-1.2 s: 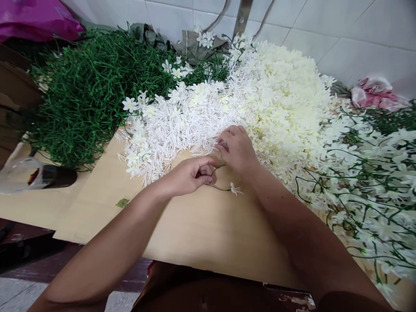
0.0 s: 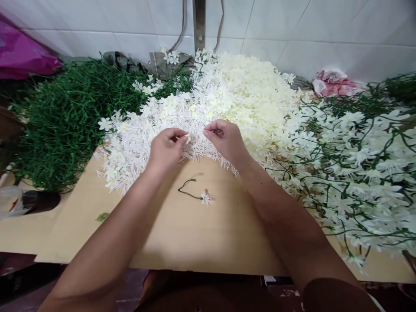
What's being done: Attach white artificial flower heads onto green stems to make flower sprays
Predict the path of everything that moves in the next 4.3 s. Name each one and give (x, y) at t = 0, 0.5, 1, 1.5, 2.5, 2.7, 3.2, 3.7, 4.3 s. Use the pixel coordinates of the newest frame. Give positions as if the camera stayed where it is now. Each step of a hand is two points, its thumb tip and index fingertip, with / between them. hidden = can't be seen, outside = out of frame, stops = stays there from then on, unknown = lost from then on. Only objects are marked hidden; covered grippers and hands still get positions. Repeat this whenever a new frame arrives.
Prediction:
green forked stem with white blossom: (186, 192) (186, 192) (186, 192) (186, 192) (179, 176) (177, 174) (174, 173) (175, 169) (179, 168)
white flower head: (187, 139) (185, 143) (187, 146) (187, 144) (188, 152) (189, 149) (187, 151) (186, 153) (187, 155)
left hand: (188, 139)/(187, 139) (191, 142)/(184, 141) (195, 146)/(188, 146) (194, 146)/(186, 149) (191, 158)/(192, 163) (188, 155)/(188, 161) (188, 154)/(185, 162) (190, 152)/(180, 162) (191, 152)/(181, 163)
right hand: (203, 133)/(204, 135) (194, 143)/(196, 148) (193, 145)/(194, 151) (189, 144)/(190, 142) (185, 153)/(194, 154) (188, 151)/(195, 152) (181, 157)/(193, 154) stops

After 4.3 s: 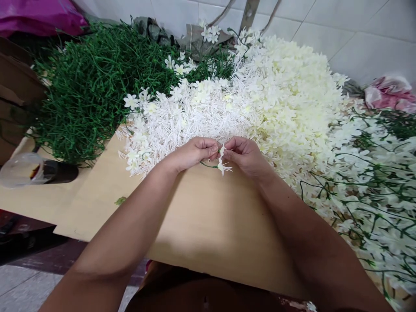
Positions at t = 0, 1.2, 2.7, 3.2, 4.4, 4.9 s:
green forked stem with white blossom: (207, 164) (206, 168) (208, 171) (209, 171) (215, 165) (242, 149)
white flower head: (222, 152) (223, 147) (226, 151) (224, 152) (224, 150) (274, 143)
left hand: (229, 150)/(211, 158) (232, 148)/(218, 159) (233, 145)/(217, 158) (232, 149)/(216, 160) (231, 149)/(217, 158) (233, 145)/(224, 155)
right hand: (218, 154)/(225, 154) (223, 151)/(223, 150) (225, 154)/(230, 153) (220, 157)/(228, 154) (222, 154)/(227, 152) (257, 143)/(269, 146)

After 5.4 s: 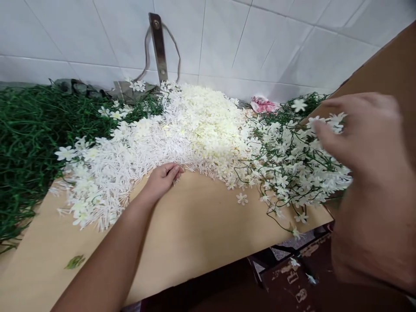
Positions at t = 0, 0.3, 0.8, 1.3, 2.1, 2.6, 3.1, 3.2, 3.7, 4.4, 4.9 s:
left hand: (183, 166)/(182, 174) (182, 171)/(183, 177) (182, 171)/(182, 176) (182, 172)/(182, 176) (183, 172)/(184, 177) (157, 188)/(160, 194) (106, 221)/(109, 215) (116, 214)/(120, 208) (43, 218)/(46, 207) (5, 172)/(9, 164) (101, 154)/(96, 148)
right hand: (302, 121)/(310, 109) (287, 156)/(291, 147) (303, 172)/(301, 163) (263, 150)/(273, 139) (283, 172)/(284, 153) (194, 191)/(194, 187) (149, 201)/(149, 192) (137, 208)/(137, 198) (161, 176)/(160, 179) (173, 179)/(172, 181) (175, 177)/(175, 178)

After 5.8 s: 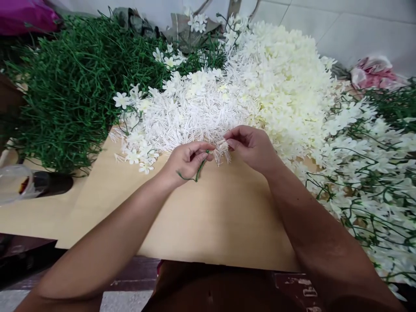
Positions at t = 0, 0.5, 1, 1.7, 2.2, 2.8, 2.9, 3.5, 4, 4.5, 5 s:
green forked stem: (194, 177) (201, 180) (201, 180) (201, 180) (201, 180) (201, 180) (201, 180) (201, 180) (197, 164) (198, 174) (206, 169)
white flower head: (222, 145) (219, 150) (212, 152) (213, 150) (210, 151) (209, 148) (210, 147) hidden hidden hidden hidden
left hand: (215, 156)/(214, 151) (219, 155)/(216, 147) (219, 146)/(210, 148) (219, 149)/(210, 144) (217, 149)/(209, 146) (214, 144)/(205, 143) (213, 143)/(205, 142) (198, 151)/(196, 152) (199, 153)/(199, 154) (209, 151)/(209, 153) (202, 142)/(202, 143)
right hand: (228, 143)/(227, 140) (221, 147)/(224, 145) (216, 150)/(218, 152) (209, 151)/(217, 152) (209, 153)/(214, 152) (211, 151)/(214, 151) (213, 146)/(215, 148) (221, 161)/(222, 163) (231, 146)/(227, 146) (231, 141)/(234, 138) (227, 142)/(230, 142)

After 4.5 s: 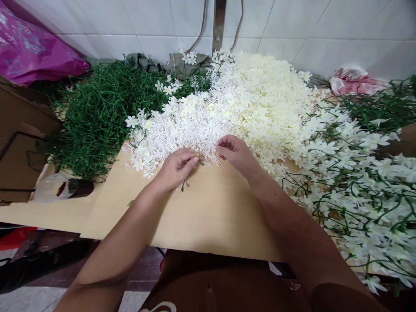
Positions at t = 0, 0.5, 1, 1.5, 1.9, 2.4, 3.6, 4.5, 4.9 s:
green forked stem: (187, 176) (195, 172) stops
white flower head: hidden hidden (206, 148) (206, 148) (205, 149) (207, 152) (204, 151) (204, 155) (200, 154)
left hand: (197, 158)/(199, 160) (194, 150)/(193, 151) (206, 150)/(198, 151) (206, 150)/(199, 151) (209, 154)/(202, 153) (207, 152)/(203, 148) (199, 149)/(196, 153) (208, 149)/(196, 154) (206, 148)/(196, 153)
right hand: (214, 149)/(217, 146) (209, 149)/(213, 149) (211, 147)/(208, 150) (210, 148)/(207, 151) (207, 152)/(207, 154) (208, 149)/(213, 149) (201, 154)/(207, 156) (202, 155)/(204, 149) (200, 159)/(204, 153)

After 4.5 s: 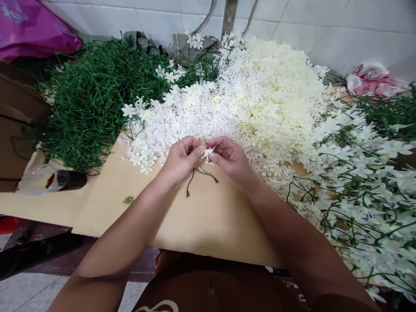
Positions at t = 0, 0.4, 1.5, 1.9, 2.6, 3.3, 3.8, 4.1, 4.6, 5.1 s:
green forked stem: (196, 171) (196, 171) (205, 177) (187, 151) (192, 168) (193, 170) (192, 174) (191, 175) (190, 176) (188, 177)
white flower head: (208, 153) (204, 152) (224, 142) (220, 146) (213, 149) (211, 151) (208, 155) (208, 156) (207, 158) (207, 161)
left hand: (213, 147)/(199, 152) (212, 146)/(199, 151) (215, 176)/(215, 175) (196, 137)/(195, 136) (203, 151)/(205, 158) (203, 152)/(202, 161) (202, 153)/(201, 162) stops
right hand: (207, 154)/(208, 147) (205, 159)/(208, 151) (220, 142)/(226, 144) (219, 145)/(224, 145) (213, 149)/(218, 150) (208, 152)/(215, 153) (206, 158)/(212, 159) (206, 159)/(212, 160) (205, 161)/(212, 162) (203, 163)/(211, 165)

